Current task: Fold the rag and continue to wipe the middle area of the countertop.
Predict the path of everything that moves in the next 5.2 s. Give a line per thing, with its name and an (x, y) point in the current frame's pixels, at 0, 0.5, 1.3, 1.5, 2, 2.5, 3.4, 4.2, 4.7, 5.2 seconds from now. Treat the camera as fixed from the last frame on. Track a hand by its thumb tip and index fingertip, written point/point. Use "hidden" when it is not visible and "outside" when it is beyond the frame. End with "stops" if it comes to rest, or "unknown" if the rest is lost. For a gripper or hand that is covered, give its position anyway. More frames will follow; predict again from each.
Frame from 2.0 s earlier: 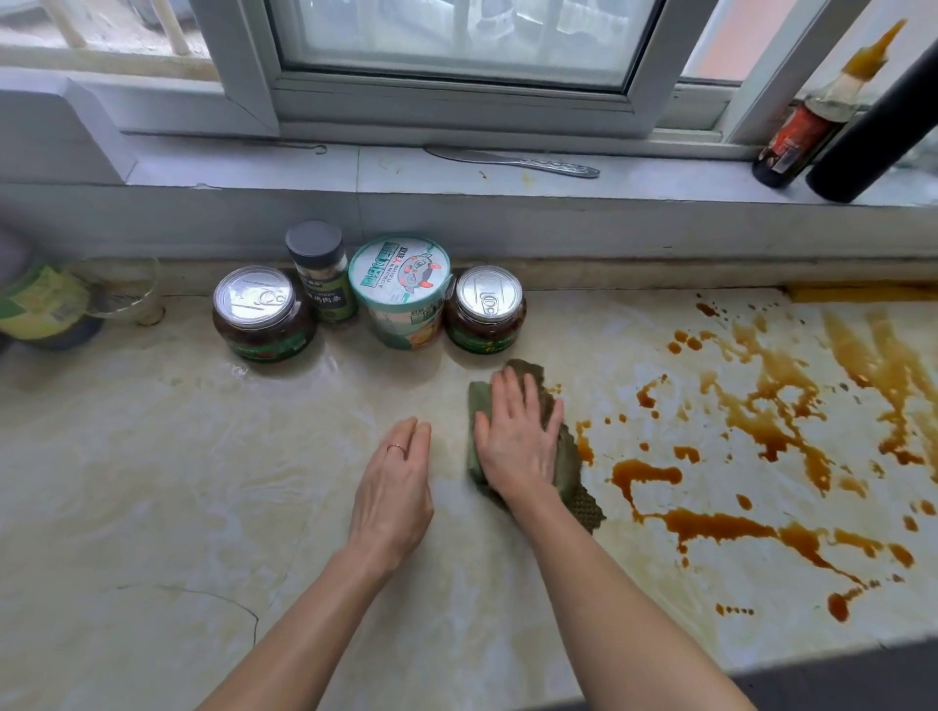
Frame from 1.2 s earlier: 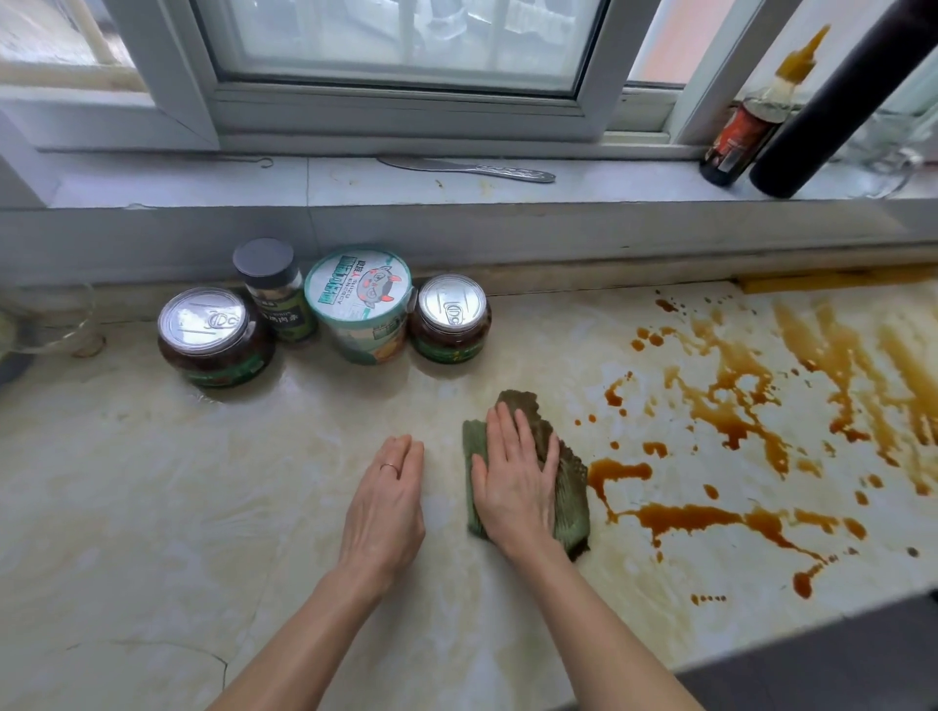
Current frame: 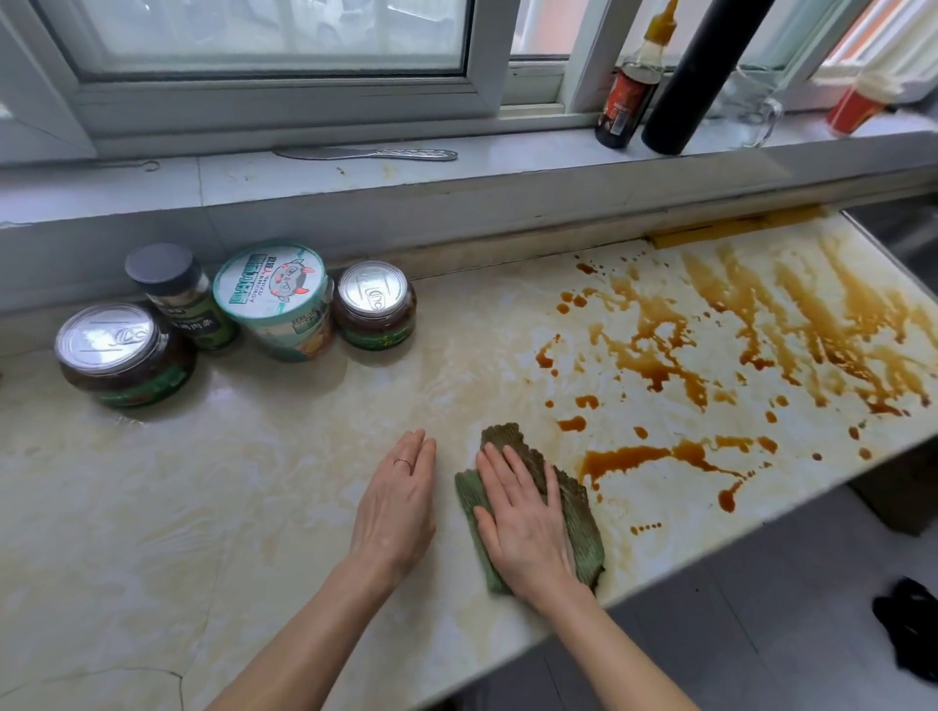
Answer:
green cleaning rag: (529, 513) (556, 534) (628, 493) (629, 505) (643, 485) (602, 468) (572, 442) (535, 393) (509, 377) (564, 348)
left hand: (409, 487)/(426, 427) (432, 520)/(445, 464) (488, 521)/(488, 461) (483, 545)/(485, 475) (490, 534)/(493, 458) (493, 530)/(494, 456) (459, 458)/(454, 414) (453, 452)/(451, 393) (450, 417)/(445, 379) (447, 430)/(448, 384)
right hand: (479, 506)/(482, 456) (506, 524)/(508, 472) (580, 497)/(564, 454) (576, 512)/(561, 465) (595, 494)/(576, 450) (549, 471)/(530, 428) (511, 435)/(502, 398) (476, 382)/(468, 353) (443, 373)/(440, 341) (519, 319)/(531, 291)

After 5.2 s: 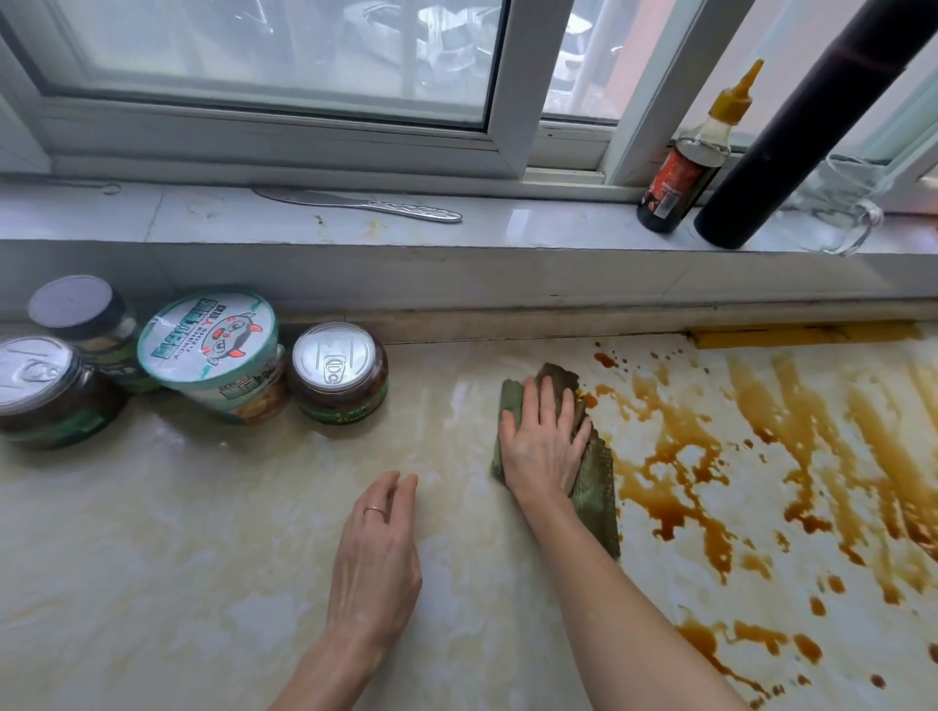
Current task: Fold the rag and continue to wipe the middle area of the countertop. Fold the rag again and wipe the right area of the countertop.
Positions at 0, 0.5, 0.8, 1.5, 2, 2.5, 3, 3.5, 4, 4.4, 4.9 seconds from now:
green cleaning rag: (557, 457) (589, 485) (559, 562) (638, 629) (680, 680) (718, 673) (772, 642) (655, 556) (747, 640) (677, 649) (681, 654)
left hand: (381, 547)/(400, 484) (410, 553)/(430, 492) (440, 564)/(457, 503) (451, 590)/(470, 526) (512, 619)/(525, 550) (636, 637)/(614, 597) (765, 656)/(711, 572) (607, 509)/(642, 502) (665, 573)/(702, 586) (535, 589)/(533, 555) (517, 590)/(529, 562)
right hand: (509, 412)/(533, 378) (533, 443)/(558, 403) (490, 528)/(502, 476) (565, 590)/(571, 534) (598, 681)/(590, 607) (695, 617)/(689, 550) (762, 565)/(737, 559) (830, 625)/(781, 624) (747, 536)/(736, 539) (596, 662)/(572, 617) (602, 663)/(578, 592)

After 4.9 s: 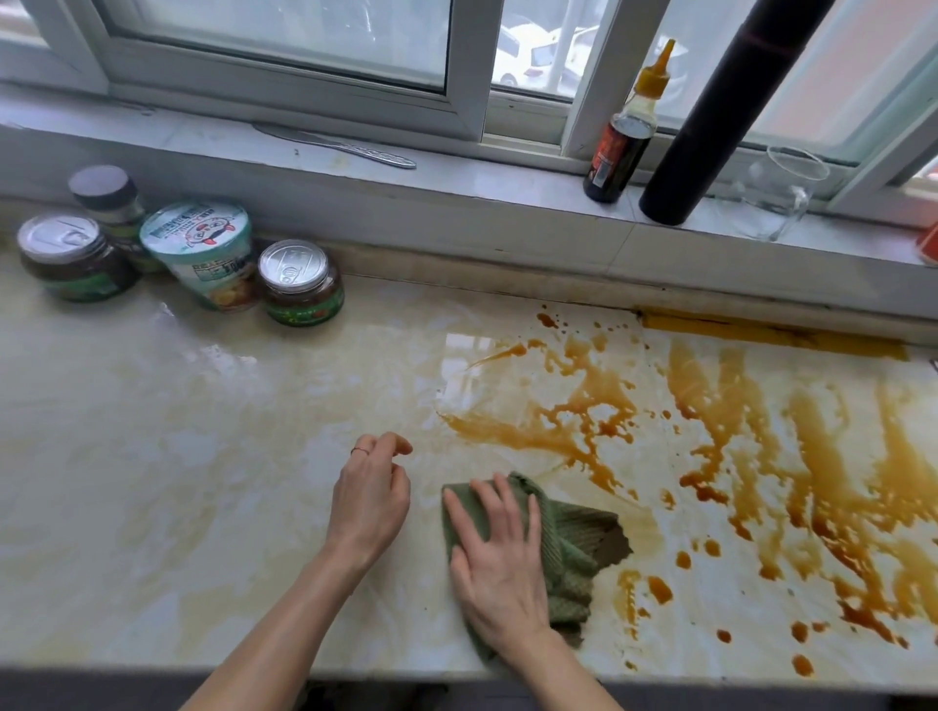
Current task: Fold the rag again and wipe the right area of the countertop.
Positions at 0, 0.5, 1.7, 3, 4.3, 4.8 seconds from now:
green cleaning rag: (528, 559) (559, 559) (448, 556) (379, 579) (635, 576) (590, 531)
left hand: (390, 466)/(408, 449) (365, 464)/(381, 442) (339, 466)/(354, 446) (331, 466)/(349, 447) (432, 534)/(439, 485) (430, 545)/(441, 497)
right hand: (456, 550)/(453, 492) (482, 559)/(513, 492) (378, 573)/(373, 521) (285, 618)/(285, 574) (578, 550)/(577, 506) (535, 512)/(532, 471)

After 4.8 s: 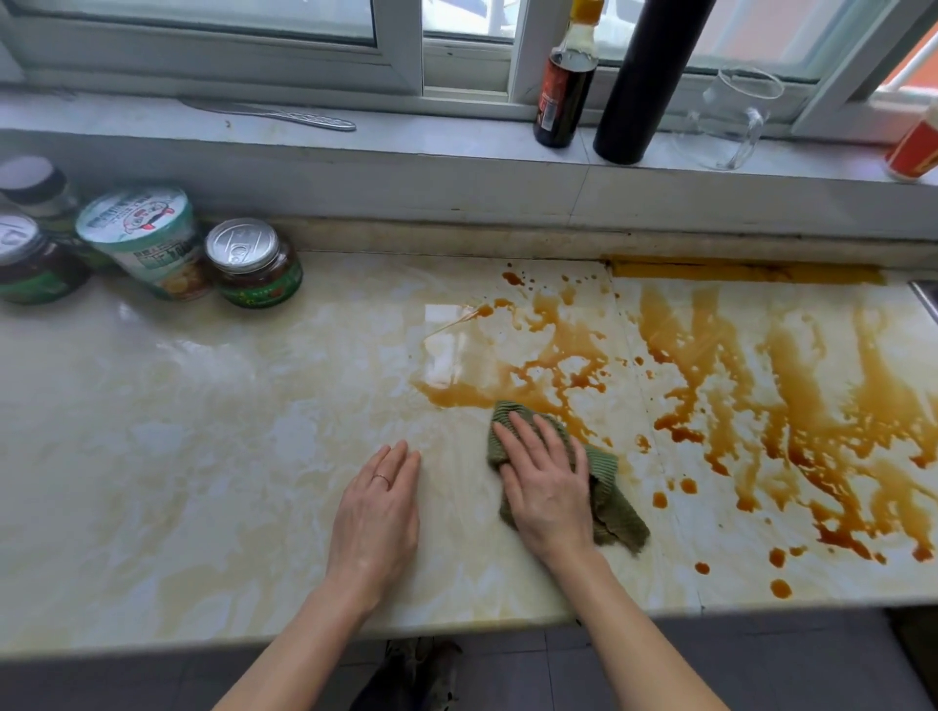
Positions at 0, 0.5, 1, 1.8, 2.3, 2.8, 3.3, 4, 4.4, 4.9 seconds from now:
green cleaning rag: (561, 478) (474, 437) (476, 437) (449, 391) (522, 376) (491, 335) (490, 315) (543, 323) (546, 322) (518, 342)
left hand: (403, 507)/(411, 460) (374, 445)/(382, 412) (368, 426)/(372, 379) (367, 385)/(372, 361) (365, 368)/(374, 330) (400, 326)/(407, 286) (407, 334)/(405, 303) (407, 327)/(408, 291) (408, 323)/(410, 286) (411, 321)/(411, 282)
right hand: (506, 465)/(501, 427) (420, 440)/(415, 401) (416, 434)/(414, 392) (391, 379)/(394, 346) (480, 342)/(499, 318) (449, 310)/(458, 290) (450, 290)/(453, 270) (513, 284)/(527, 265) (514, 280)/(527, 266) (480, 306)/(492, 286)

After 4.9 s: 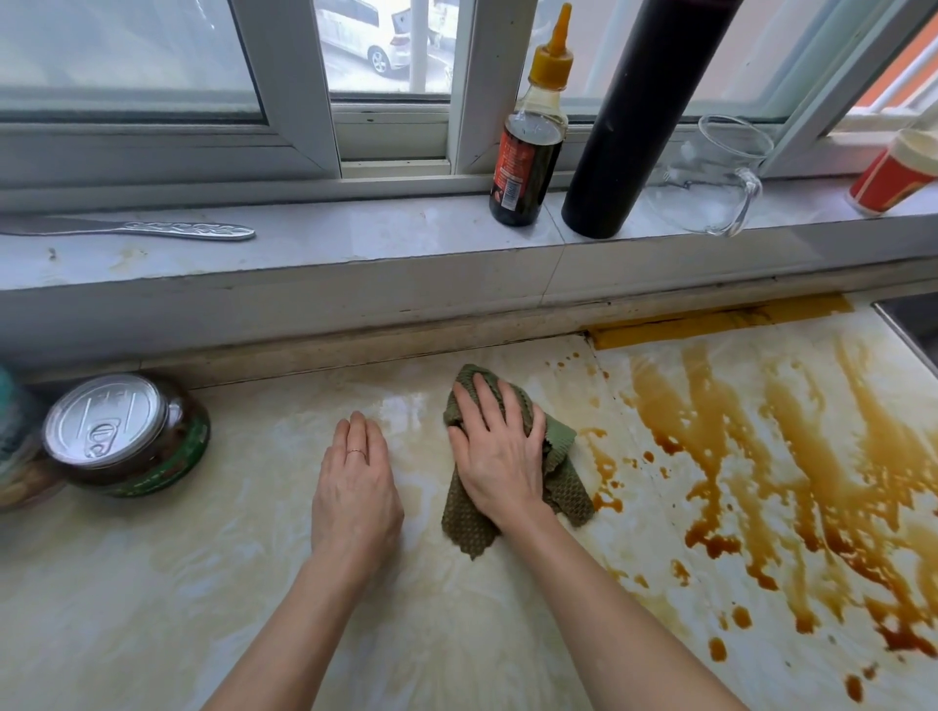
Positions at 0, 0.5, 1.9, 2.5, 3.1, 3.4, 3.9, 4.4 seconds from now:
green cleaning rag: (510, 462) (513, 510) (606, 519) (575, 420) (598, 418) (628, 503) (660, 583) (645, 576)
left hand: (373, 469)/(365, 413) (374, 466)/(364, 410) (402, 477)/(400, 414) (503, 458)/(492, 402) (497, 459)/(492, 400) (497, 455)/(492, 396) (494, 459)/(492, 401) (507, 516)/(507, 451)
right hand: (456, 425)/(465, 390) (455, 474)/(461, 430) (554, 479)/(554, 438) (530, 383)/(529, 351) (557, 388)/(566, 357) (579, 465)/(593, 421) (600, 542)/(603, 487) (580, 545)/(569, 494)

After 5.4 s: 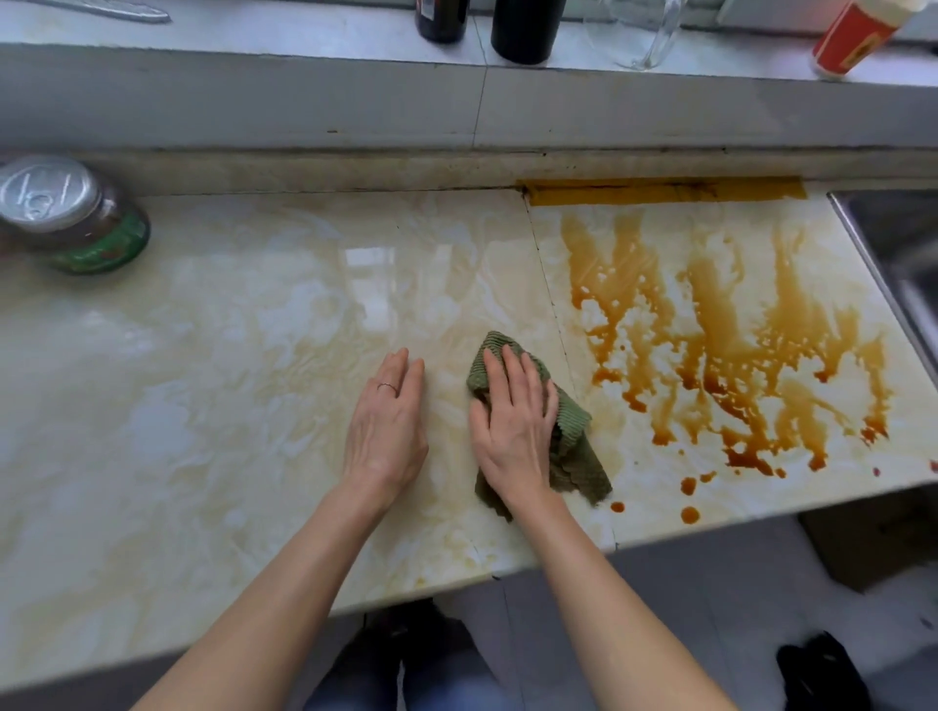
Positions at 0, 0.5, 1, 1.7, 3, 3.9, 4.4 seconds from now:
green cleaning rag: (532, 427) (531, 450) (525, 491) (500, 463) (634, 512) (667, 498) (644, 478)
left hand: (400, 407)/(412, 348) (394, 423)/(407, 367) (386, 418)/(406, 363) (320, 506)/(330, 451) (411, 504)/(417, 455) (504, 481)/(512, 426) (498, 482)/(510, 423)
right hand: (480, 399)/(489, 354) (504, 420)/(490, 375) (486, 470)/(460, 432) (447, 453)/(423, 421) (590, 502)/(575, 459) (620, 477)/(608, 434) (599, 453)/(585, 409)

